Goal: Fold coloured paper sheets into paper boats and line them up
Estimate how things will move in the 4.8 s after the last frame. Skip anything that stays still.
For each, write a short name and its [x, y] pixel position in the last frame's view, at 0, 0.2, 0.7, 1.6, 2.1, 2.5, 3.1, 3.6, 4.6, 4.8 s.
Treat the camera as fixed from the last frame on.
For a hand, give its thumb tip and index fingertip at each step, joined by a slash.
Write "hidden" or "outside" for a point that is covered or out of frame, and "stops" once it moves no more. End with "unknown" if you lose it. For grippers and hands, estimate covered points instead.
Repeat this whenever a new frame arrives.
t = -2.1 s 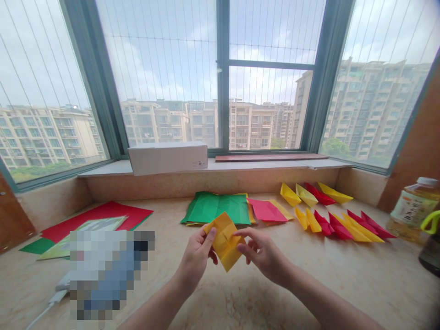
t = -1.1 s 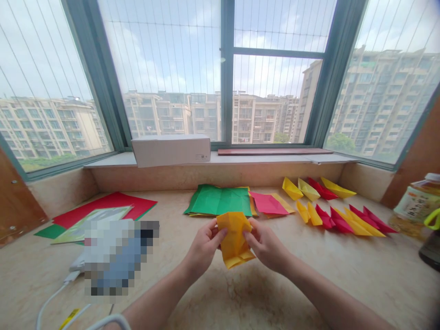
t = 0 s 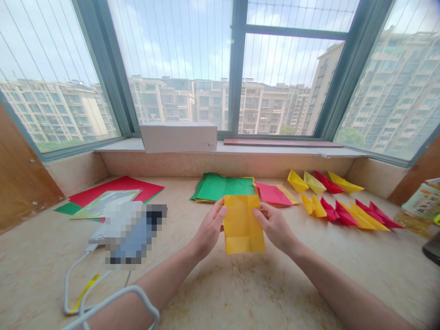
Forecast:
yellow folded paper sheet: [243, 225] [244, 227] [237, 235] [232, 228] [234, 218] [239, 223] [240, 225] [239, 226] [246, 242] [243, 243]
left hand: [229, 207]/[230, 197] [235, 212]/[228, 196] [245, 230]/[232, 200] [226, 209]/[222, 202] [228, 206]/[218, 195] [244, 223]/[242, 221] [246, 227]/[244, 228] [242, 222]/[239, 222] [243, 235]/[243, 243] [243, 231]/[244, 242]
right hand: [253, 209]/[250, 213] [256, 207]/[247, 211] [245, 218]/[243, 224] [243, 239]/[238, 217] [250, 220]/[243, 218] [251, 216]/[247, 217] [250, 214]/[246, 216] [245, 216]/[243, 219] [249, 231]/[243, 232] [250, 227]/[243, 223]

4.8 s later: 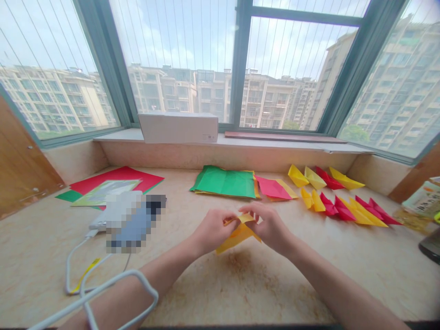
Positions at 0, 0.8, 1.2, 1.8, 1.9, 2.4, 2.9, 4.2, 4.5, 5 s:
yellow folded paper sheet: [240, 234] [235, 231] [231, 227] [234, 226] [233, 227] [232, 228] [232, 230] [237, 234] [238, 235] [236, 230]
left hand: [240, 222]/[241, 233] [238, 212]/[242, 219] [230, 204]/[232, 219] [231, 204]/[235, 206] [231, 205]/[235, 211] [231, 205]/[234, 199] [232, 207]/[235, 217] [237, 208]/[237, 200] [237, 207]/[239, 202] [235, 204]/[239, 204]
right hand: [247, 219]/[240, 215] [245, 216]/[234, 209] [242, 217]/[233, 206] [243, 220]/[233, 208] [243, 219]/[234, 207] [244, 220]/[233, 210] [244, 222]/[231, 211] [248, 215]/[238, 204] [247, 215]/[237, 206] [248, 215]/[237, 210]

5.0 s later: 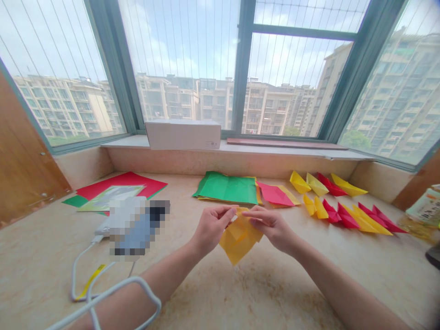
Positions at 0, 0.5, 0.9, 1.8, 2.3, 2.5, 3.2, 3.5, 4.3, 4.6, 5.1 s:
yellow folded paper sheet: [240, 237] [246, 240] [248, 251] [235, 229] [239, 224] [239, 221] [239, 225] [237, 222] [234, 221] [235, 221] [234, 225]
left hand: [239, 210]/[242, 210] [237, 211]/[236, 221] [242, 223]/[241, 225] [238, 219]/[239, 213] [238, 231]/[241, 231] [236, 232]/[238, 234] [230, 234]/[233, 233] [230, 236]/[232, 241] [232, 236]/[235, 234] [232, 236]/[235, 240] [232, 236]/[233, 241]
right hand: [251, 221]/[241, 216] [250, 217]/[245, 213] [246, 229]/[242, 230] [245, 219]/[245, 230] [247, 226]/[241, 226] [249, 230]/[242, 225] [248, 232]/[243, 229] [245, 233]/[237, 230] [244, 239]/[228, 237] [242, 242]/[231, 236] [243, 235]/[233, 227]

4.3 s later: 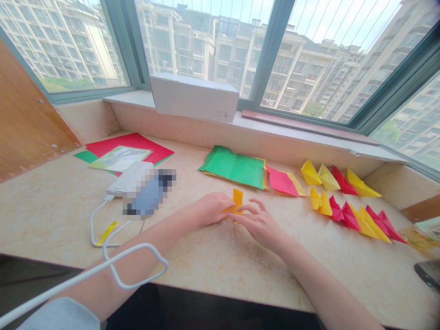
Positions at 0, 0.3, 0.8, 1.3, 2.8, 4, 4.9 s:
yellow folded paper sheet: [236, 203] [238, 203] [236, 206] [232, 206] [227, 223] [247, 219] [249, 228]
left hand: [232, 215]/[235, 213] [232, 215]/[234, 218] [232, 215]/[232, 219] [232, 200]/[236, 199] [228, 207]/[233, 204] [245, 211]/[245, 211] [249, 216]/[241, 220]
right hand: [243, 220]/[229, 217] [242, 223]/[232, 217] [243, 217]/[234, 208] [237, 227]/[229, 223] [243, 219]/[240, 216] [254, 201]/[249, 203] [253, 203]/[251, 205]

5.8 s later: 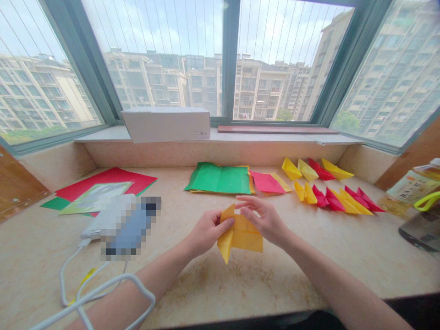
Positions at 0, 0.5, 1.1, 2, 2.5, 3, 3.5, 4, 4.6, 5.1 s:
yellow folded paper sheet: [239, 234] [228, 216] [226, 219] [229, 220] [232, 228] [235, 231] [234, 232] [226, 209] [231, 206] [226, 205]
left hand: [238, 221]/[239, 222] [226, 205]/[225, 204] [228, 208]/[228, 205] [231, 214]/[231, 211] [231, 215]/[235, 218] [236, 225]/[234, 228] [237, 223]/[232, 225] [221, 204]/[219, 203] [233, 215]/[224, 203] [230, 211]/[222, 202]
right hand: [243, 209]/[236, 200] [247, 224]/[233, 211] [249, 221]/[237, 216] [245, 220]/[238, 215] [242, 222]/[232, 221] [237, 215]/[236, 211] [238, 214]/[236, 200] [238, 208]/[237, 195] [239, 210]/[244, 189] [241, 209]/[241, 206]

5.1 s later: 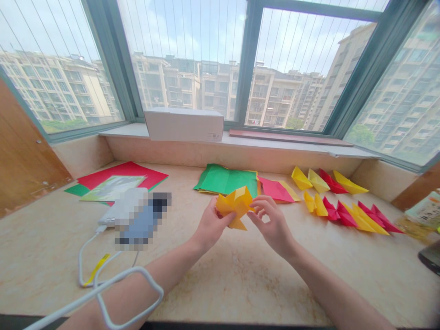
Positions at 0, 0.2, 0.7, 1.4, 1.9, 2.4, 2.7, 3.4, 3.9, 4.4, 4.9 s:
yellow folded paper sheet: [235, 206] [236, 206] [234, 207] [230, 208] [231, 213] [239, 215] [242, 214] [247, 219] [245, 214] [243, 211] [242, 208]
left hand: [240, 213]/[231, 203] [239, 213]/[234, 204] [237, 209]/[237, 210] [236, 210]/[235, 211] [235, 211]/[237, 213] [235, 212]/[232, 205] [239, 215]/[238, 205] [246, 221]/[246, 221] [246, 223]/[243, 216] [238, 209]/[239, 209] [232, 208]/[234, 207]
right hand: [250, 212]/[250, 209] [250, 212]/[247, 206] [251, 220]/[239, 222] [247, 226]/[238, 206] [243, 226]/[232, 213] [252, 219]/[240, 214] [255, 213]/[246, 208] [257, 210]/[255, 190] [256, 210]/[252, 196] [254, 209]/[251, 201] [253, 208]/[249, 210]

